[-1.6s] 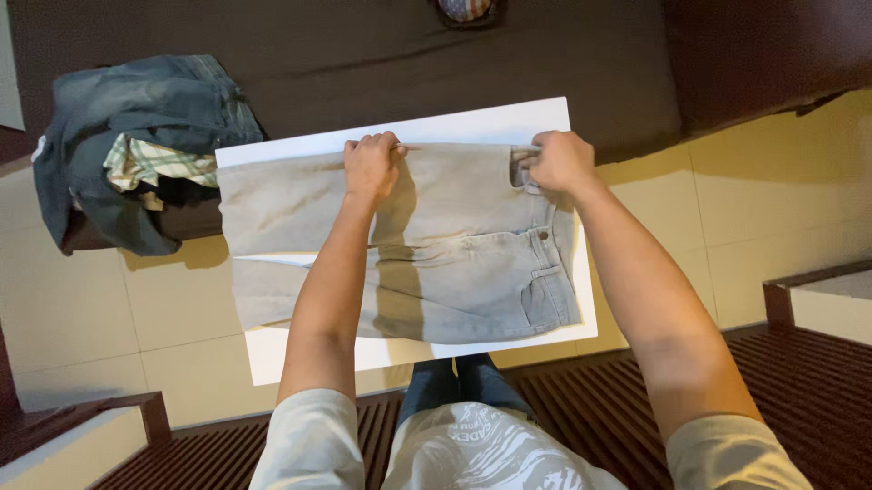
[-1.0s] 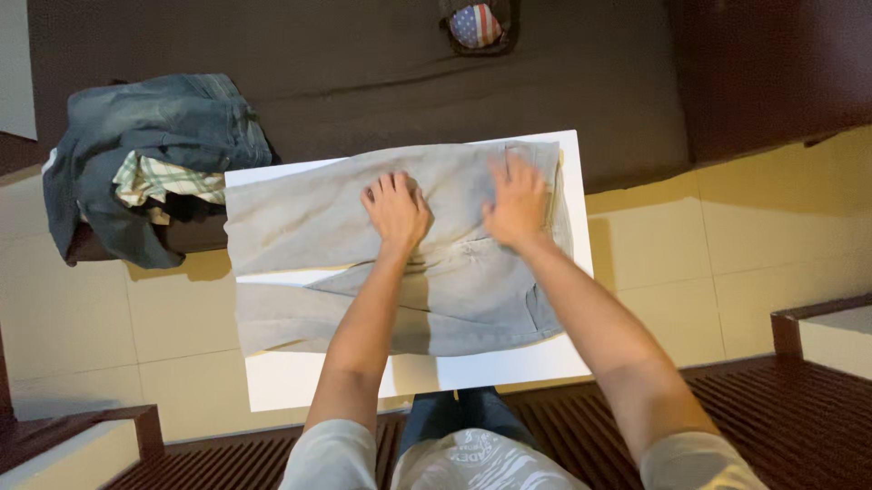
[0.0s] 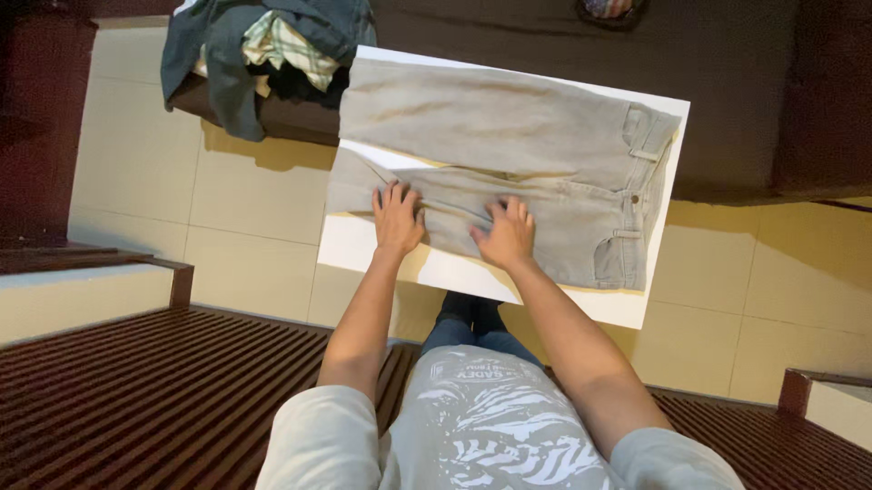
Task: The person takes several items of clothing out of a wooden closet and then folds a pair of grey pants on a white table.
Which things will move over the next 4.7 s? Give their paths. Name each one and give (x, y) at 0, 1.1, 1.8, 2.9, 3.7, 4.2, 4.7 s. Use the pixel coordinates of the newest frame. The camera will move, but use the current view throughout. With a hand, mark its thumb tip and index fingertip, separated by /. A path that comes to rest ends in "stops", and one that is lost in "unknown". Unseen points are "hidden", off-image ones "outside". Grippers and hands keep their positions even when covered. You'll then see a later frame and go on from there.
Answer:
grey pants: (504, 177) (476, 169) (470, 167) (485, 173) (492, 178) (494, 170) (496, 171)
left hand: (420, 214)/(418, 198) (330, 181)/(308, 188) (308, 203)/(313, 197) (371, 211)/(355, 187) (441, 270)/(454, 239) (441, 237)/(453, 223) (446, 222)/(447, 202)
right hand: (475, 231)/(488, 210) (389, 192)/(377, 182) (329, 195)/(334, 172) (450, 225)/(459, 189) (518, 293)/(526, 245) (525, 269)/(534, 236) (535, 245)/(547, 219)

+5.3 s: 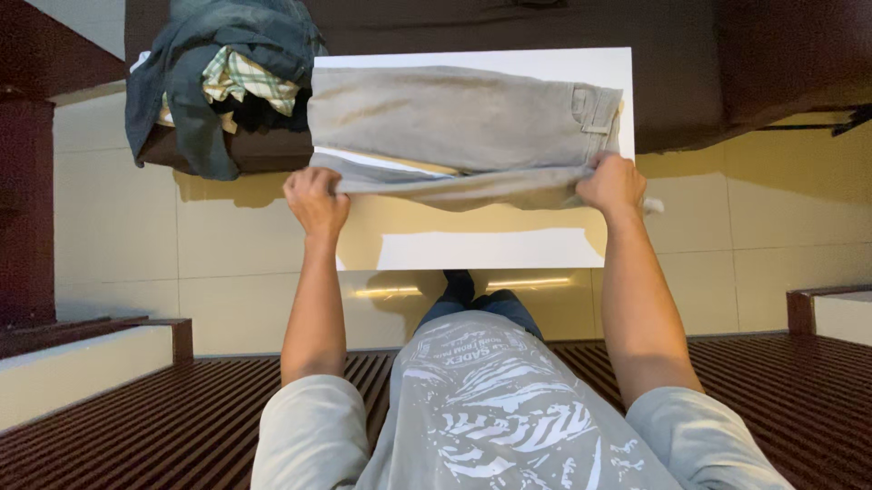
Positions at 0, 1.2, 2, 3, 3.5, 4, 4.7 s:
grey pants: (466, 139) (467, 137) (473, 133) (473, 131) (477, 145) (481, 139) (452, 121)
left hand: (333, 188)/(339, 180) (413, 156)/(388, 129) (436, 118)/(438, 104) (447, 138)/(432, 109) (424, 113)/(419, 98) (468, 128)/(454, 94) (349, 152)/(328, 136)
right hand: (590, 185)/(591, 172) (530, 158)/(545, 126) (576, 121)/(575, 84) (527, 151)/(536, 116) (560, 105)/(560, 88) (518, 129)/(532, 90) (432, 144)/(441, 105)

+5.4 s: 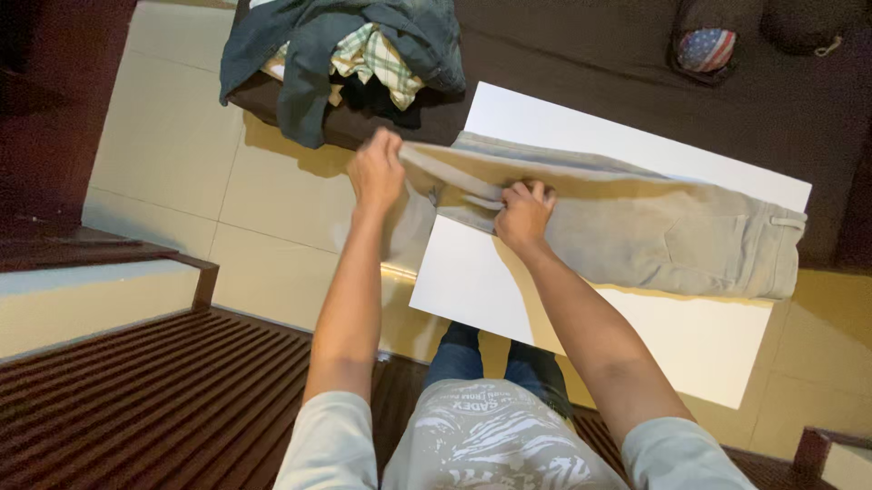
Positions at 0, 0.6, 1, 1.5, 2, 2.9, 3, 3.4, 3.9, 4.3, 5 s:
grey pants: (599, 222) (600, 217) (602, 213) (635, 209) (666, 207) (667, 211) (667, 207) (648, 219) (662, 232) (674, 215) (668, 213)
left hand: (393, 139)/(394, 143) (445, 205)/(451, 195) (415, 201)/(421, 183) (505, 181)/(499, 144) (596, 186)/(599, 150) (633, 262)/(646, 222) (626, 293)/(649, 261) (599, 258)/(615, 252) (610, 244)/(623, 230) (626, 211)/(643, 179) (580, 172)/(573, 133)
right hand: (507, 209)/(501, 197) (505, 223)/(502, 204) (521, 243)/(520, 211) (582, 237)/(601, 203) (672, 230)/(698, 198) (714, 249)/(759, 219) (696, 271)/(736, 232) (701, 286)/(707, 254) (681, 263)/(705, 233) (691, 234)/(724, 202) (645, 213)/(676, 183)

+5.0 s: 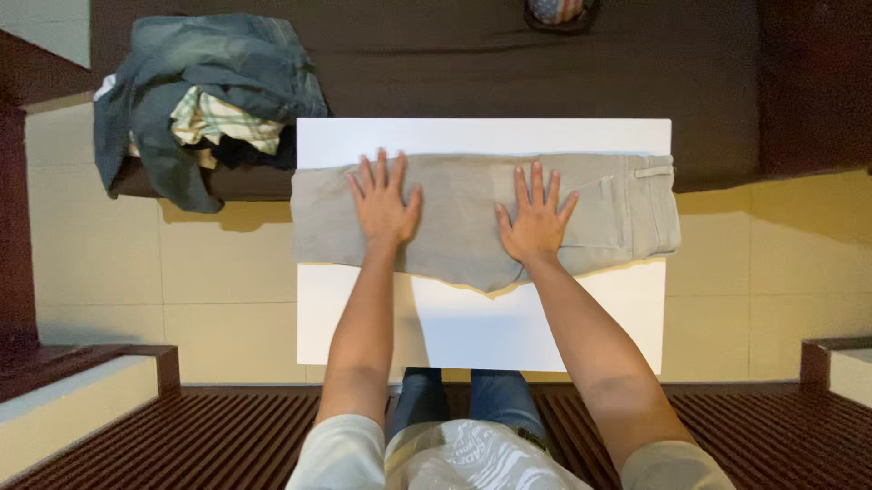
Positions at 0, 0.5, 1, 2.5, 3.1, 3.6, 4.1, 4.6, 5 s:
grey pants: (484, 218) (484, 218) (484, 218) (509, 226) (543, 200) (536, 180) (522, 192) (492, 193) (490, 191)
left hand: (417, 188)/(397, 150) (402, 214)/(388, 179) (369, 207)/(351, 174) (345, 185)/(340, 176) (376, 217)/(379, 194) (369, 221)/(382, 213) (365, 245)/(376, 222) (370, 229)/(371, 230) (364, 224)/(364, 229)
right hand: (499, 207)/(519, 168) (493, 204)/(514, 164) (410, 228)/(416, 186) (424, 231)/(443, 191) (400, 247)/(436, 234) (386, 248)/(422, 263) (392, 261)/(410, 253) (398, 259)/(416, 265) (400, 273)/(397, 269)

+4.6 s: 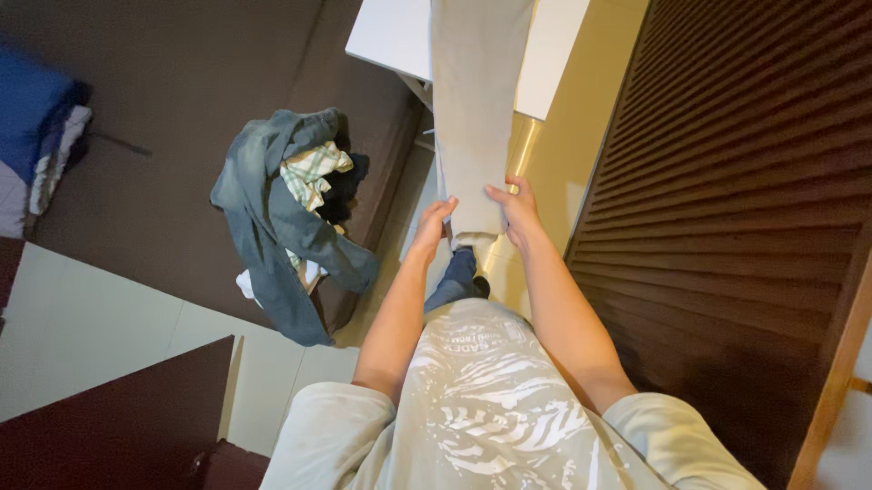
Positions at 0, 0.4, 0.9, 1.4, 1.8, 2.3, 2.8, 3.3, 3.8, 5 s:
grey pants: (477, 75) (475, 76) (466, 87) (456, 87) (455, 81) (455, 54) (463, 74) (468, 88) (464, 92) (472, 48)
left hand: (453, 201)/(454, 204) (446, 204)/(451, 207) (443, 201)/(450, 204) (441, 208)/(439, 194) (448, 203)/(435, 201) (438, 202)/(426, 193) (451, 180)/(438, 158) (451, 181)/(429, 164) (449, 185)/(435, 172) (465, 188)/(460, 168)
right hand: (490, 190)/(503, 180) (502, 197)/(497, 198) (479, 203)/(487, 210) (492, 209)/(490, 215) (484, 206)/(489, 210) (487, 203)/(489, 189) (474, 182)/(495, 158) (483, 197)/(501, 180) (481, 199)/(489, 185) (490, 178)/(502, 156)

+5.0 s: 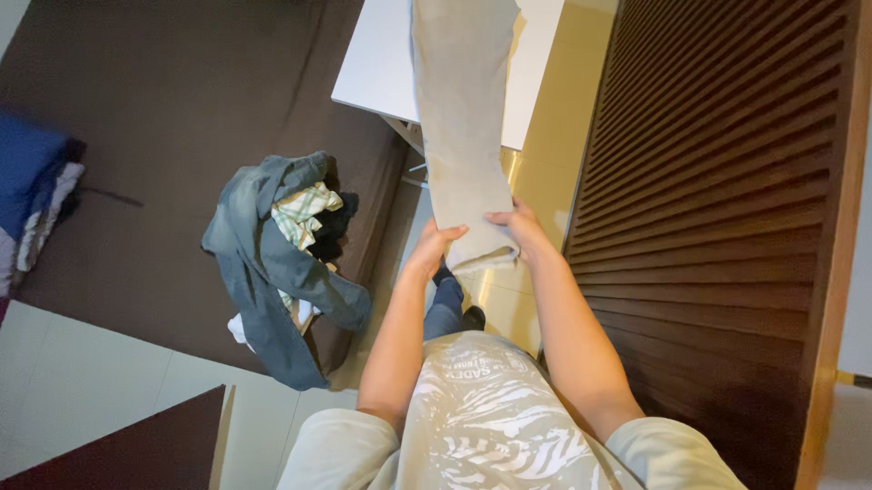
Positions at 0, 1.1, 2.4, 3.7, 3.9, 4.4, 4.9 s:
grey pants: (463, 95) (474, 79) (472, 67) (478, 91) (478, 94) (478, 78) (477, 73)
left hand: (463, 226)/(457, 206) (438, 159)/(440, 139) (444, 181)/(431, 166) (439, 127)/(440, 118) (440, 125)/(436, 117) (461, 140)/(459, 106) (467, 131)/(462, 101)
right hand: (487, 215)/(497, 193) (533, 130)/(518, 123) (501, 175)/(514, 168) (524, 121)/(519, 112) (518, 118)/(514, 106) (508, 112)/(519, 85) (482, 139)/(489, 101)

